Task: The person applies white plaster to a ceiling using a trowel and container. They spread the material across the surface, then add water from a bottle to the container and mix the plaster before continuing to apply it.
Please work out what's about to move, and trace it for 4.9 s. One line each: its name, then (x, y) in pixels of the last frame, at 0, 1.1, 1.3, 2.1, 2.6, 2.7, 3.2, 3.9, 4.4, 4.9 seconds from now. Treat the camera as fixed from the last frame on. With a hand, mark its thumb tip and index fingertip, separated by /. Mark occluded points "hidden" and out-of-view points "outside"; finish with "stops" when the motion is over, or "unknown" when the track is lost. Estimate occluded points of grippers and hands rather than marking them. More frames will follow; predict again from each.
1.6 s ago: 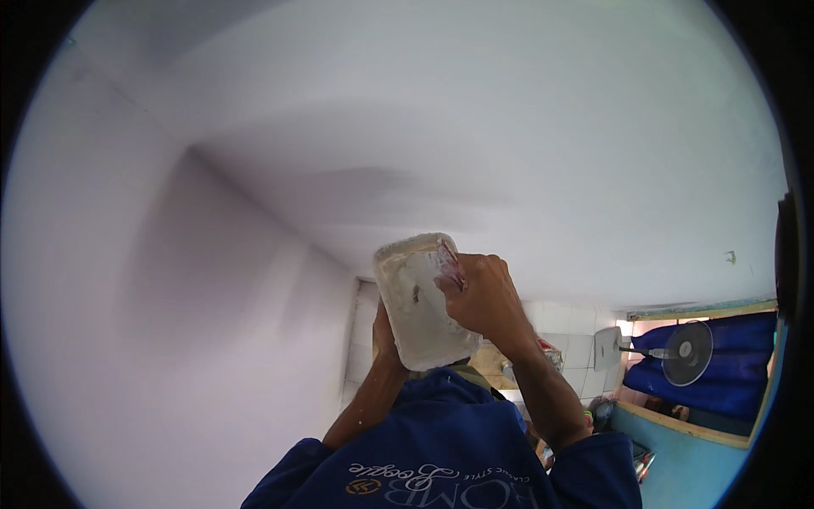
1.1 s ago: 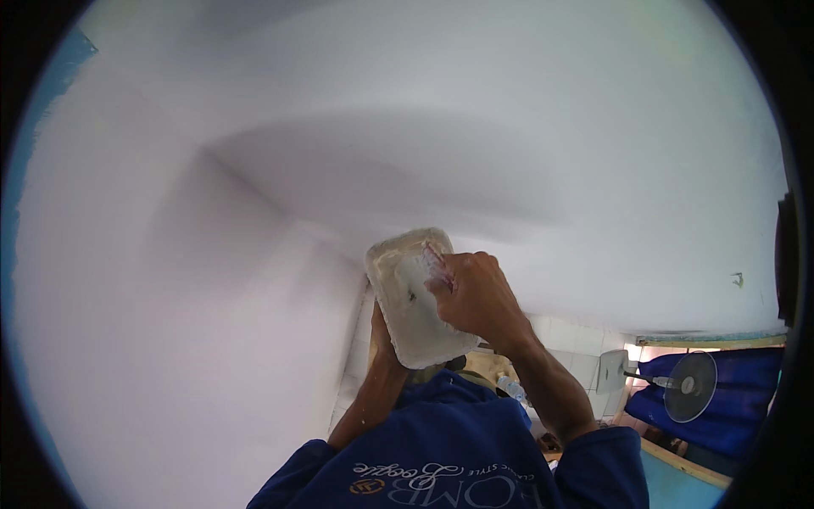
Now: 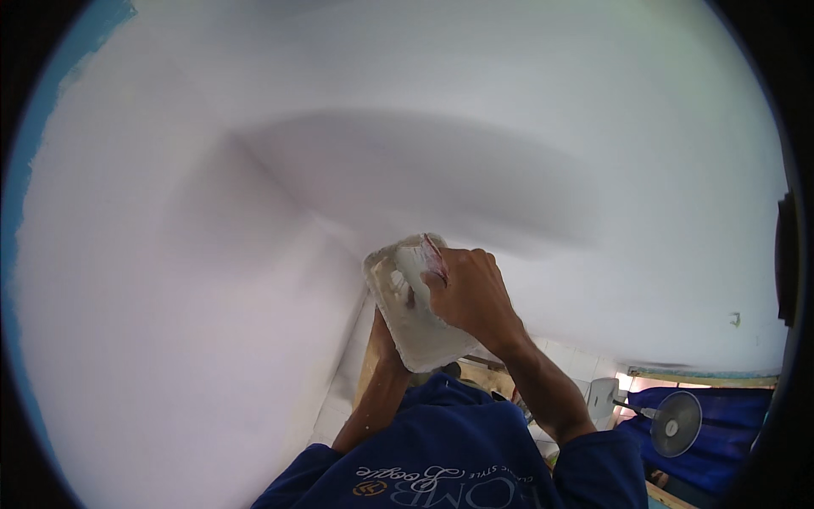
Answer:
white rectangular plastic plaster container: (416, 303) (476, 317) (492, 315) (480, 307) (452, 297) (447, 294) (420, 284) (426, 288) (420, 286) (410, 281)
plaster-covered pink scraper trowel: (427, 266) (511, 295) (522, 309) (500, 301) (457, 283) (457, 276) (441, 270) (427, 285) (432, 265) (421, 260)
left hand: (376, 294)/(406, 274) (438, 309)/(466, 289) (461, 310)/(484, 291) (453, 304)/(475, 288) (428, 292)/(446, 276) (426, 292)/(440, 277) (389, 282)/(414, 264) (391, 280)/(414, 269) (381, 276)/(411, 261) (375, 272)/(404, 258)
right hand: (428, 278)/(442, 278) (507, 307)/(513, 308) (519, 314)/(525, 311) (497, 305)/(506, 306) (457, 289)/(465, 285) (456, 285)/(465, 282) (445, 271)/(449, 268) (433, 291)/(429, 278) (424, 274)/(436, 268) (414, 265)/(421, 257)

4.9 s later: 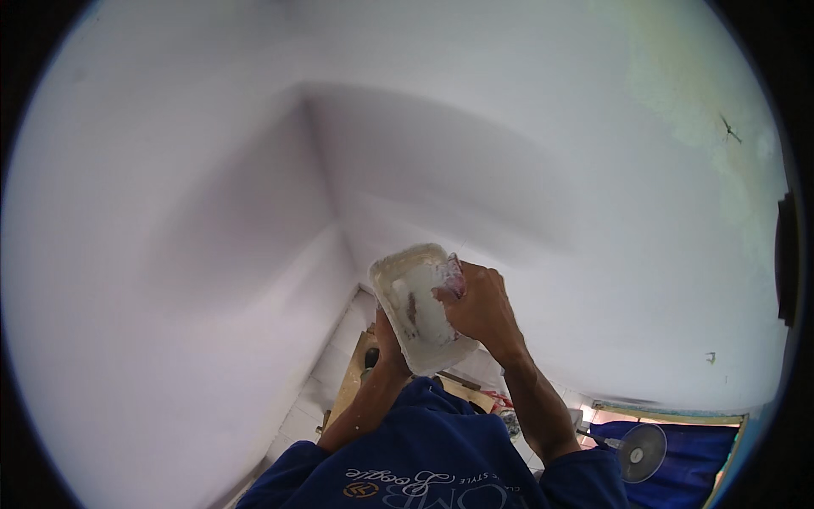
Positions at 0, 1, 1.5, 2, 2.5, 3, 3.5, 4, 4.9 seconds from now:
white rectangular plastic plaster container: (421, 309) (416, 308) (413, 307) (412, 309) (413, 309) (406, 305) (385, 303) (374, 298) (376, 299)
plaster-covered pink scraper trowel: (446, 288) (451, 282) (423, 301) (431, 283) (430, 287) (440, 280) (377, 285) (385, 276) (404, 273)
left hand: (380, 294)/(415, 280) (375, 293)/(408, 279) (377, 292)/(411, 280) (370, 293)/(405, 280) (370, 291)/(401, 280) (365, 288)/(396, 273) (354, 285)/(385, 271) (331, 284)/(368, 270) (335, 281)/(371, 268)
right hand: (439, 293)/(445, 284) (446, 286)/(457, 276) (421, 309)/(427, 294) (428, 293)/(435, 286) (424, 288)/(436, 281) (437, 288)/(446, 275) (382, 296)/(385, 279) (379, 284)/(388, 276) (401, 277)/(410, 272)

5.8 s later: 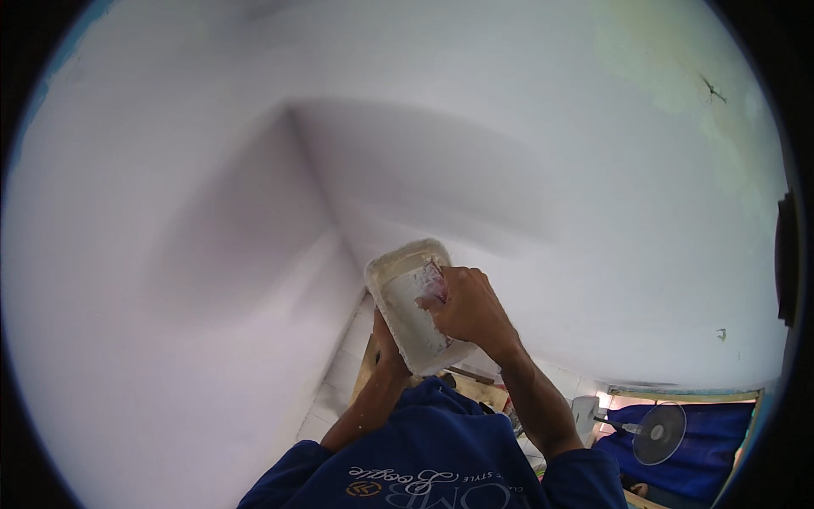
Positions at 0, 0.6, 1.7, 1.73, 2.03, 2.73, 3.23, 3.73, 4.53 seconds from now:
white rectangular plastic plaster container: (417, 307) (385, 304) (412, 315) (412, 316) (409, 315) (400, 311) stops
plaster-covered pink scraper trowel: (431, 290) (392, 280) (422, 281) (419, 281) (380, 303) (423, 280) (413, 277) (416, 287) (397, 291)
left hand: (378, 297)/(411, 282) (346, 292)/(376, 274) (375, 301)/(405, 283) (379, 299)/(406, 283) (374, 296)/(406, 281) (351, 295)/(383, 277) (349, 296)/(383, 277) (358, 301)/(391, 283) (362, 298)/(395, 277)
right hand: (429, 300)/(436, 293) (387, 283)/(399, 273) (436, 296)/(436, 282) (431, 298)/(430, 283) (395, 315)/(396, 299) (411, 291)/(415, 278) (400, 286)/(411, 272) (408, 295)/(420, 288) (399, 306)/(405, 287)

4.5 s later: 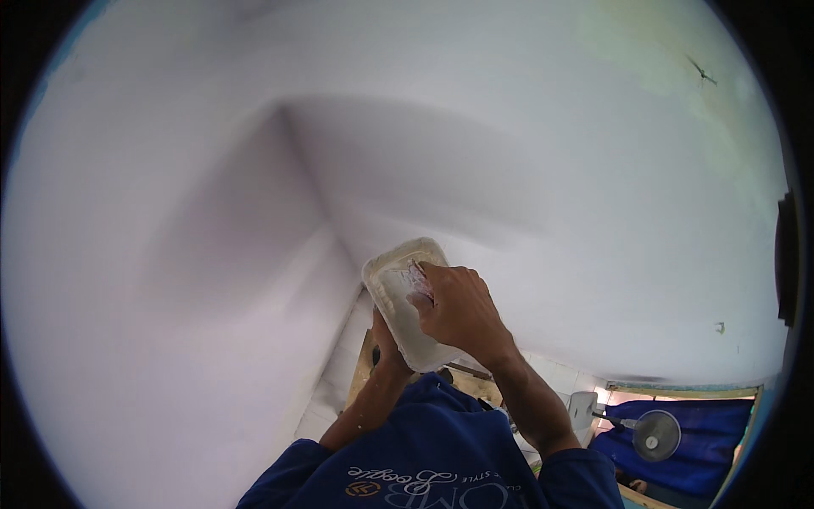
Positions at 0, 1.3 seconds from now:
plaster-covered pink scraper trowel: (416, 289) (456, 288)
right hand: (418, 303)/(423, 286) (454, 282)/(463, 280)

